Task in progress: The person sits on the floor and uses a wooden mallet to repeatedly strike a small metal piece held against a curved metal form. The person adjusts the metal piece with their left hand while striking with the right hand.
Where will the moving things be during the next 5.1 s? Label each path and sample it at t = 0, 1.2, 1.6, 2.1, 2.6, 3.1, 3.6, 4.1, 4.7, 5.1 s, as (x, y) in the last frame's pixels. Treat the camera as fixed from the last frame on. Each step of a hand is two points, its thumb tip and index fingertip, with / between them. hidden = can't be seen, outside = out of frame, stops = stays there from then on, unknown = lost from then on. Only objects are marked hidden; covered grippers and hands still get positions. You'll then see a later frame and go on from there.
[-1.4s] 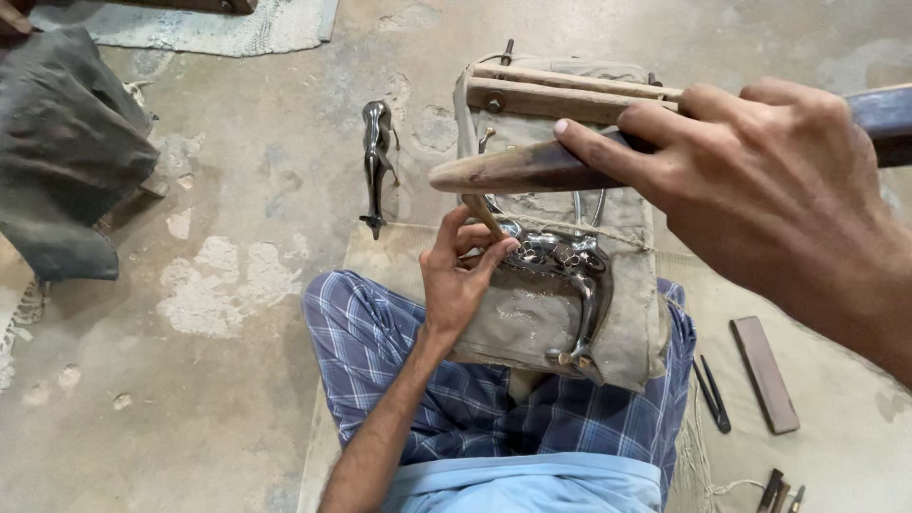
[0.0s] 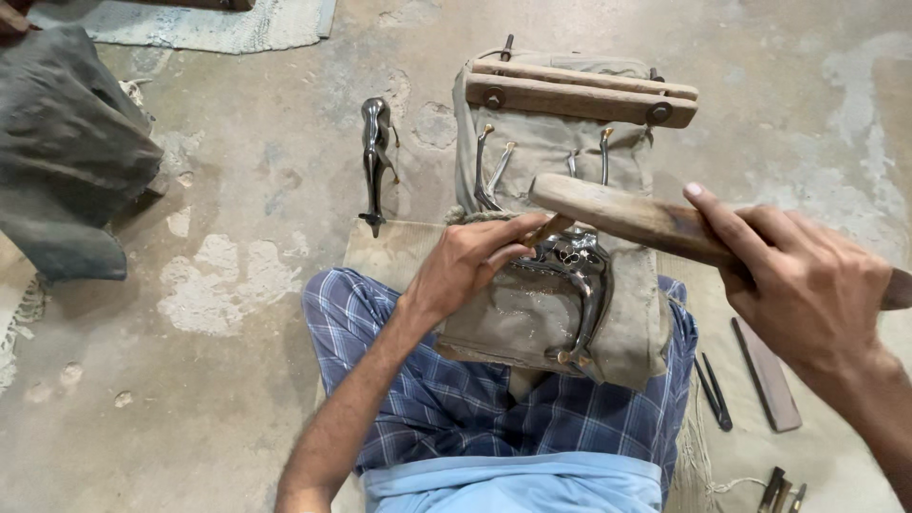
long wooden mallet stick: (705, 238) (733, 319) (714, 248) (644, 203) (615, 182) (638, 243) (705, 274) (700, 300) (704, 306) (734, 336)
small metal chisel: (543, 235) (554, 272) (480, 234) (475, 245) (478, 247) (521, 242) (567, 237) (584, 246) (575, 248) (580, 255)
left hand: (526, 257)/(541, 214) (516, 265)/(566, 257) (492, 248)/(478, 217) (495, 252)/(473, 234) (495, 252)/(476, 234) (493, 265)/(487, 249) (542, 258)/(579, 221) (550, 263)/(594, 236) (541, 256)/(583, 231) (534, 256)/(583, 238)
right hand: (721, 253)/(699, 204) (715, 287)/(740, 274) (718, 282)/(726, 226) (654, 220)/(610, 181) (580, 193)/(507, 183) (648, 248)/(589, 223) (686, 305)/(715, 249) (686, 332)/(719, 276) (687, 332)/(725, 291) (698, 328)/(745, 307)

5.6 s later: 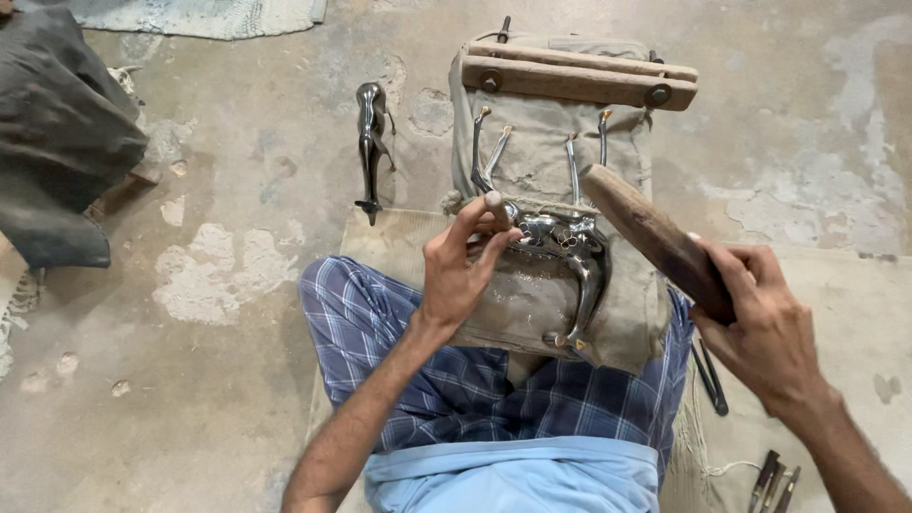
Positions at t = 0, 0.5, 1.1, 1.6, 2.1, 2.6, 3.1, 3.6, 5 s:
long wooden mallet stick: (687, 261) (654, 171) (661, 162) (674, 166) (678, 190) (729, 243) (753, 262) (740, 312) (601, 250)
small metal chisel: (503, 219) (492, 216) (494, 212) (506, 207) (520, 218) (539, 236) (541, 244) (567, 272) (471, 250)
left hand: (516, 236)/(498, 194) (510, 233)/(482, 194) (511, 232)/(486, 197) (515, 235)/(500, 191) (519, 241)/(514, 198) (521, 254)/(541, 221) (519, 257)/(542, 229) (522, 268)/(578, 258) (501, 266)/(493, 241)
right hand: (695, 309)/(707, 239) (665, 211)/(622, 136) (683, 183)/(610, 132) (689, 190)/(639, 127) (693, 215)/(672, 147) (730, 241)/(734, 184) (730, 262)/(757, 213) (723, 278)/(735, 262) (619, 249)/(527, 226)

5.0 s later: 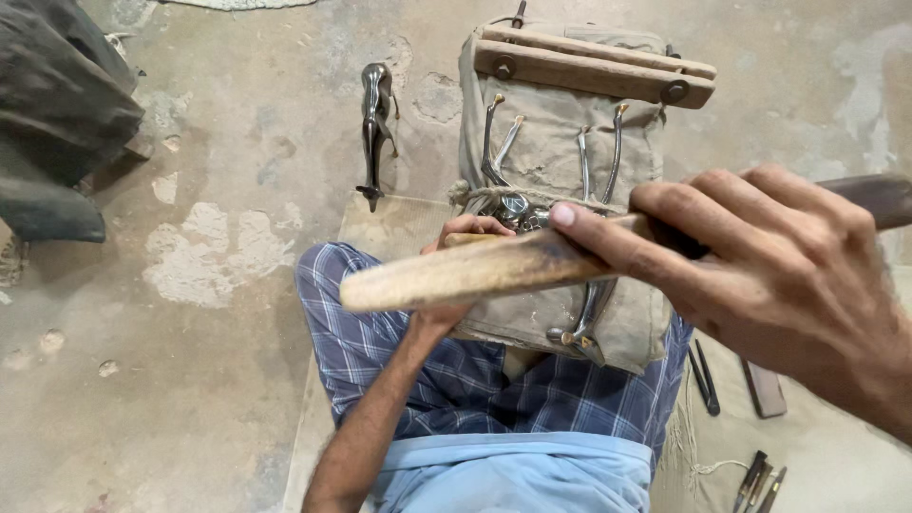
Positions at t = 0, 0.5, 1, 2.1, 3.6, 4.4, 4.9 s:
long wooden mallet stick: (627, 245) (709, 209) (700, 266) (771, 266) (683, 155) (717, 211) (730, 242)
small metal chisel: (479, 239) (546, 205) (578, 225) (577, 216) (516, 205) (529, 220) (549, 239)
left hand: (509, 257)/(502, 231) (538, 227)/(549, 173) (548, 243)/(588, 214) (543, 236)/(575, 198) (531, 229)/(515, 188) (529, 231)/(527, 201) (533, 243)/(538, 216)
right hand: (642, 245)/(554, 217) (734, 266)/(729, 184) (711, 308)/(715, 249) (738, 277)/(805, 221) (699, 187)/(647, 111) (745, 228)/(680, 176) (741, 244)/(736, 200)

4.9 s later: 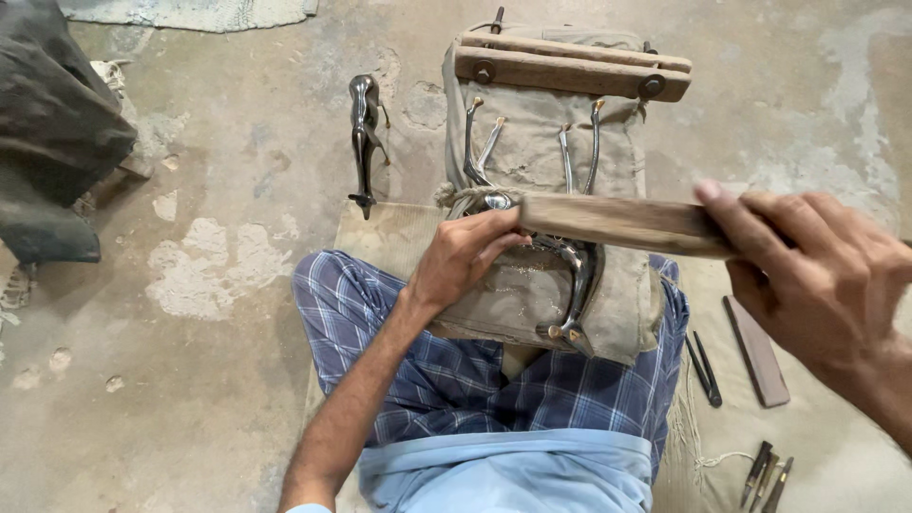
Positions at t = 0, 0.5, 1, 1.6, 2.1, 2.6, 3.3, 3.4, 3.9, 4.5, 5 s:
long wooden mallet stick: (705, 231) (736, 317) (687, 279) (731, 302) (683, 275) (700, 280) (711, 228) (726, 199) (734, 173) (673, 152) (689, 164)
small metal chisel: (534, 238) (556, 257) (552, 218) (572, 243) (580, 225) (584, 247) (553, 207) (548, 202) (509, 203) (502, 205) (516, 203)
left hand: (518, 244)/(521, 217) (515, 257)/(564, 243) (527, 243)/(554, 201) (530, 232)/(576, 226) (540, 241)/(586, 212) (535, 234)/(593, 227) (535, 231)/(555, 186) (533, 227)/(543, 181) (522, 222)/(507, 180) (518, 225)/(496, 190) (523, 225)/(508, 188)
right hand: (718, 233)/(707, 190) (723, 279)/(738, 271) (699, 314)/(694, 243) (713, 287)/(741, 265) (685, 319)/(696, 257) (701, 287)/(712, 262) (725, 255)/(708, 187) (737, 225)/(750, 150) (732, 205)/(723, 114) (691, 164)/(619, 125) (707, 190)/(651, 135)

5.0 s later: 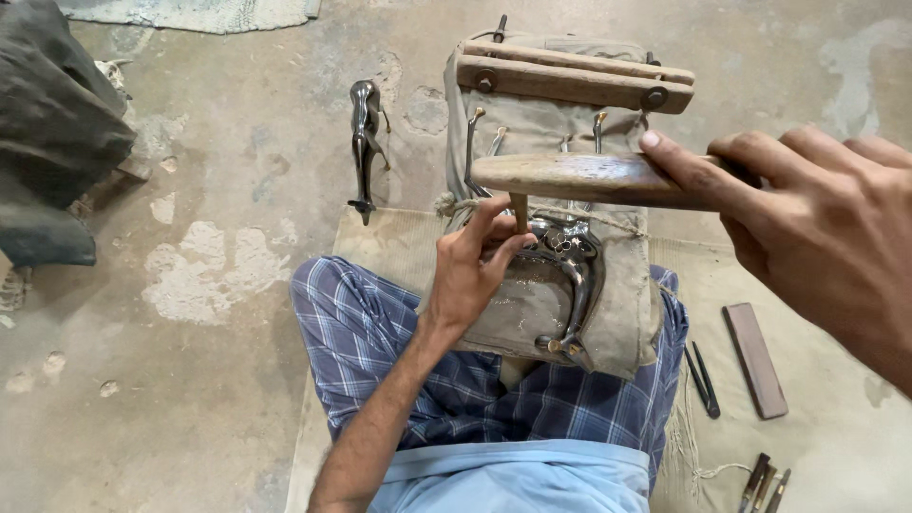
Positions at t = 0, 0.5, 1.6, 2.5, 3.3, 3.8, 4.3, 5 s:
long wooden mallet stick: (698, 182) (721, 237) (701, 293) (692, 305) (721, 255) (731, 216) (722, 141) (699, 132)
small metal chisel: (522, 215) (550, 232) (575, 234) (590, 238) (583, 225) (566, 205) (528, 199) (509, 196)
left hand: (528, 237)/(514, 199) (535, 251)/(549, 211) (550, 255)/(590, 220) (552, 254)/(603, 219) (549, 252)/(587, 208) (546, 233)/(565, 181) (533, 228)/(520, 186) (529, 225)/(504, 182)
right hand: (717, 209)/(661, 153) (737, 245)/(721, 194) (702, 323)/(702, 261) (693, 335)/(690, 272) (727, 271)/(731, 221) (742, 244)/(723, 179) (726, 183)/(714, 99) (717, 169)/(663, 98)

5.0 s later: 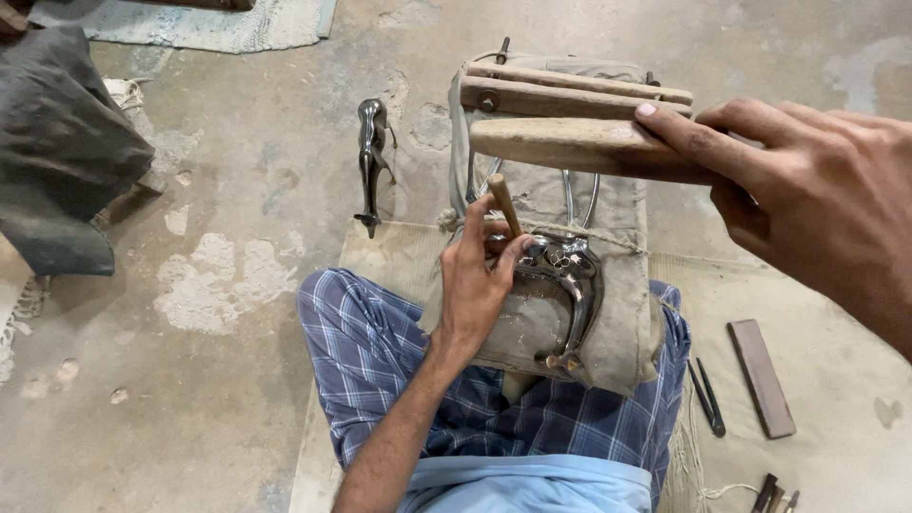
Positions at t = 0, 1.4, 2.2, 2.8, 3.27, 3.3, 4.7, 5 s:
long wooden mallet stick: (691, 154) (753, 219) (709, 309) (718, 331) (737, 285) (754, 279) (723, 138) (703, 167)
small metal chisel: (509, 212) (555, 215) (603, 252) (602, 270) (595, 244) (594, 242) (544, 203) (532, 206)
left hand: (528, 241)/(504, 199) (548, 249)/(554, 195) (560, 265)/(609, 239) (563, 266)/(614, 253) (553, 267)/(596, 233) (552, 267)/(594, 229) (541, 239)/(539, 191) (539, 236)/(527, 196)
right hand: (710, 190)/(654, 121) (746, 246)/(746, 161) (704, 339)/(710, 275) (698, 341)/(744, 310) (722, 298)/(757, 254) (723, 295)/(769, 251) (736, 189)/(710, 106) (730, 193)/(659, 127)

